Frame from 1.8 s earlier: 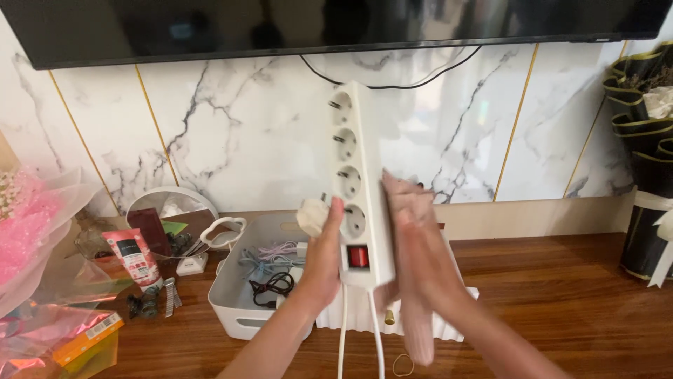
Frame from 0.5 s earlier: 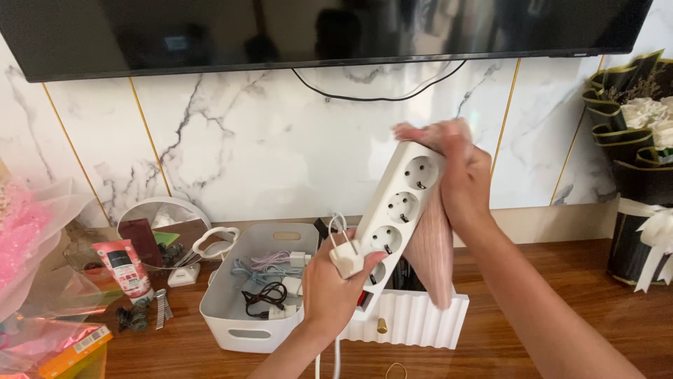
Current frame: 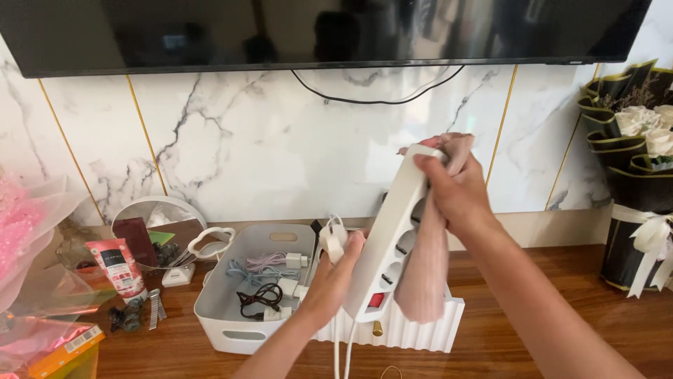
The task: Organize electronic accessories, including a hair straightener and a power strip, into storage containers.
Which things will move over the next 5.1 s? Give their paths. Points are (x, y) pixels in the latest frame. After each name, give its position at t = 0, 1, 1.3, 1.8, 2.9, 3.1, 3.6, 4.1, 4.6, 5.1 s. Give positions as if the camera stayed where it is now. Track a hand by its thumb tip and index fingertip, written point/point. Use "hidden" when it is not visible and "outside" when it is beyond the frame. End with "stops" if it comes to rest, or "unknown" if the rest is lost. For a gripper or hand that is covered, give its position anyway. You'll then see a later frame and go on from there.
white power strip with red switch and cord: (394, 232) (324, 220) (308, 208) (296, 213) (357, 240) (363, 252) (343, 240) (349, 243) (389, 256) (465, 249)
pink ribbed cloth: (429, 247) (377, 265) (362, 292) (413, 281) (421, 258) (428, 244) (454, 275) (434, 301) (421, 313) (421, 313)
left hand: (366, 240)/(379, 241) (337, 221)/(337, 203) (310, 206)/(331, 206) (314, 202)/(331, 207) (354, 257)/(387, 257) (358, 269)/(391, 262) (332, 255)/(345, 256) (333, 252)/(356, 251) (376, 253)/(392, 259) (377, 223)/(402, 240)
right hand: (418, 157)/(424, 145) (366, 245)/(347, 208) (356, 289)/(335, 252) (454, 203)/(421, 198) (433, 176)/(395, 178) (452, 170)/(417, 158) (430, 235)/(431, 233) (429, 227)/(429, 235) (399, 229)/(379, 240) (470, 222)/(450, 232)

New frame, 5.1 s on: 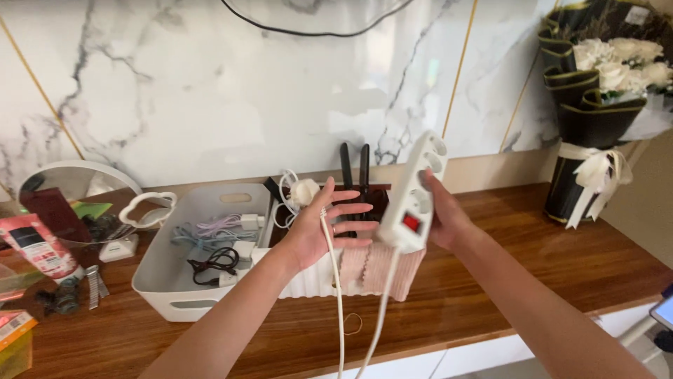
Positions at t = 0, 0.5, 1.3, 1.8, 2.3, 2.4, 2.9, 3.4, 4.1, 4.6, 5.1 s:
white power strip with red switch and cord: (415, 192) (485, 240) (461, 244) (452, 264) stops
left hand: (329, 179)/(358, 195) (379, 188)/(393, 204) (382, 190)/(395, 207) (361, 178)/(377, 194) (284, 156)/(309, 168) (236, 149)/(267, 159) (192, 222)/(191, 215) (278, 301)/(305, 269) (280, 176)/(287, 214) (249, 170)/(251, 202) (329, 236)/(320, 225)
right hand: (425, 171)/(407, 183) (494, 230)/(485, 237) (456, 245)/(459, 243) (416, 211)/(400, 212) (321, 297)/(316, 308) (320, 316)/(328, 337) (358, 187)/(347, 206) (344, 145)/(326, 162) (292, 238)/(278, 270) (353, 261)/(366, 290) (342, 191)/(344, 214)

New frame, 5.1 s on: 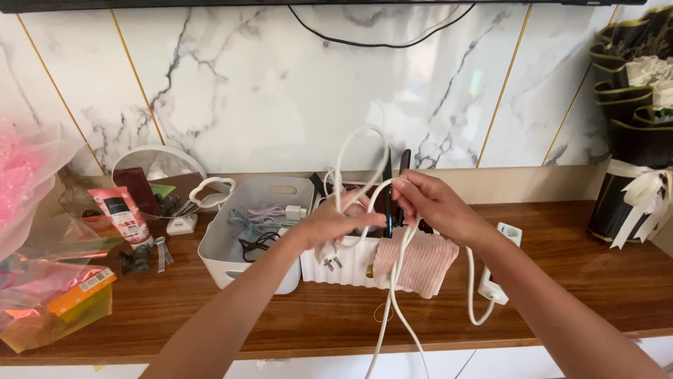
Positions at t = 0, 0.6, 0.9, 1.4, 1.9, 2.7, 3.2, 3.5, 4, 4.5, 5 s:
white power strip with red switch and cord: (502, 261) (502, 261) (502, 261) (502, 261) (502, 261) (502, 261) (502, 261) (506, 253) (512, 223) (530, 201) (439, 192)
left hand: (383, 221)/(372, 213) (352, 179)/(344, 185) (327, 172)/(324, 198) (355, 232)/(359, 240) (369, 287)/(372, 282) (421, 205)/(457, 243) (448, 257)/(460, 255) (463, 251)/(474, 250) (444, 285)/(438, 276) (472, 255)/(436, 212) (412, 224)/(400, 207)
right hand: (398, 182)/(398, 203) (386, 240)/(380, 243) (402, 223)/(401, 238) (409, 198)/(411, 213) (402, 216)/(421, 234) (487, 162)/(493, 185) (498, 260)/(493, 267) (481, 307)/(468, 264) (486, 248)/(501, 223) (514, 165)/(555, 152) (476, 122)/(455, 140)

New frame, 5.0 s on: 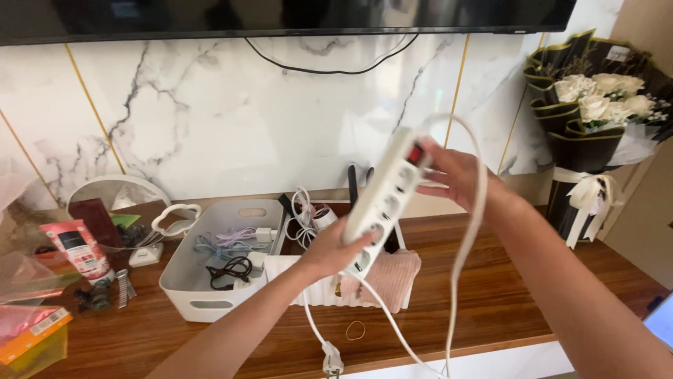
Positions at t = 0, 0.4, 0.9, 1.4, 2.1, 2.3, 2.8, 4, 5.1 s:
white power strip with red switch and cord: (385, 202) (322, 168) (322, 263) (292, 173) (327, 249) (326, 210) (355, 224) (335, 183) (294, 125)
left hand: (379, 235)/(370, 220) (309, 190)/(313, 193) (321, 259)/(315, 259) (275, 189)/(285, 199) (316, 252)/(308, 239) (316, 215)/(310, 213) (313, 229)/(319, 237) (326, 194)/(313, 195) (270, 147)/(276, 152)
right hand: (427, 139)/(413, 155) (386, 238)/(398, 269) (390, 193)/(403, 210) (366, 262)/(376, 277) (378, 190)/(375, 215) (362, 188)/(354, 219) (370, 265)/(389, 278) (385, 104)/(360, 117) (356, 181)/(373, 197)

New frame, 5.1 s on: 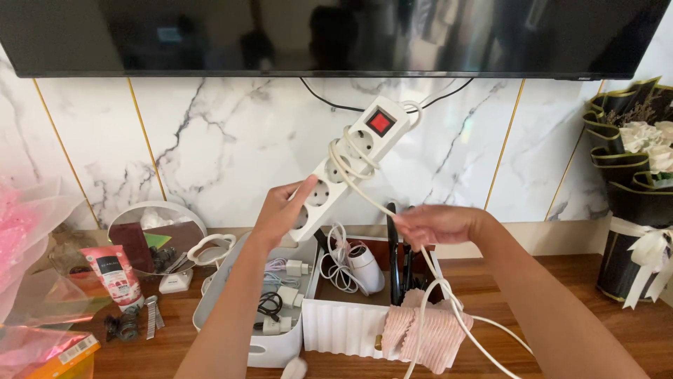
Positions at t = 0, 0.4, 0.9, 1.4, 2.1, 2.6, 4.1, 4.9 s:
white power strip with red switch and cord: (345, 166) (376, 270) (359, 216) (355, 181) (360, 256) (347, 233) (344, 280) (338, 175)
left hand: (313, 181)/(317, 185) (351, 259)/(343, 242) (350, 216)/(330, 207) (319, 193)/(323, 197) (346, 256)/(333, 226) (336, 227)/(320, 193) (321, 257)/(320, 239) (313, 177)/(296, 179)
right hand: (395, 219)/(412, 236) (431, 229)/(448, 240) (402, 191)/(391, 217) (394, 239)/(415, 257) (408, 217)/(425, 220) (416, 204)/(429, 234) (404, 234)/(412, 242) (345, 270)/(359, 279)

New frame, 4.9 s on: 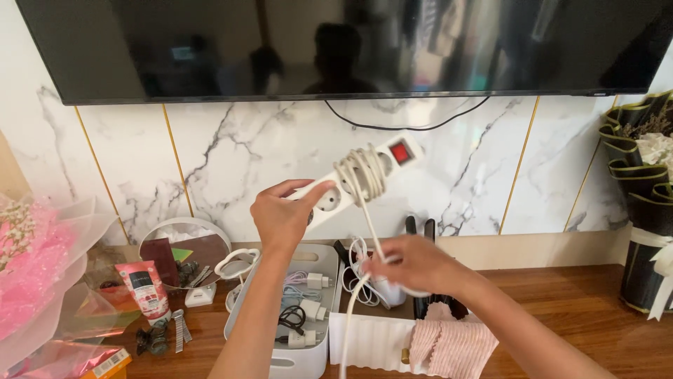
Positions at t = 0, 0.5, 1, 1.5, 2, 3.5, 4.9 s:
white power strip with red switch and cord: (352, 181) (341, 173) (340, 160) (336, 168) (385, 293) (423, 303) (413, 350)
left hand: (328, 184)/(311, 186) (317, 179)/(303, 186) (313, 171)/(302, 177) (304, 183)/(304, 190) (369, 278)/(357, 262) (396, 292)/(393, 268) (390, 320)/(389, 299)
right hand: (362, 276)/(376, 285) (342, 348)/(336, 345) (415, 226)/(376, 249) (382, 290)/(409, 315) (437, 252)/(439, 268) (460, 269)/(459, 290) (427, 298)/(436, 326)

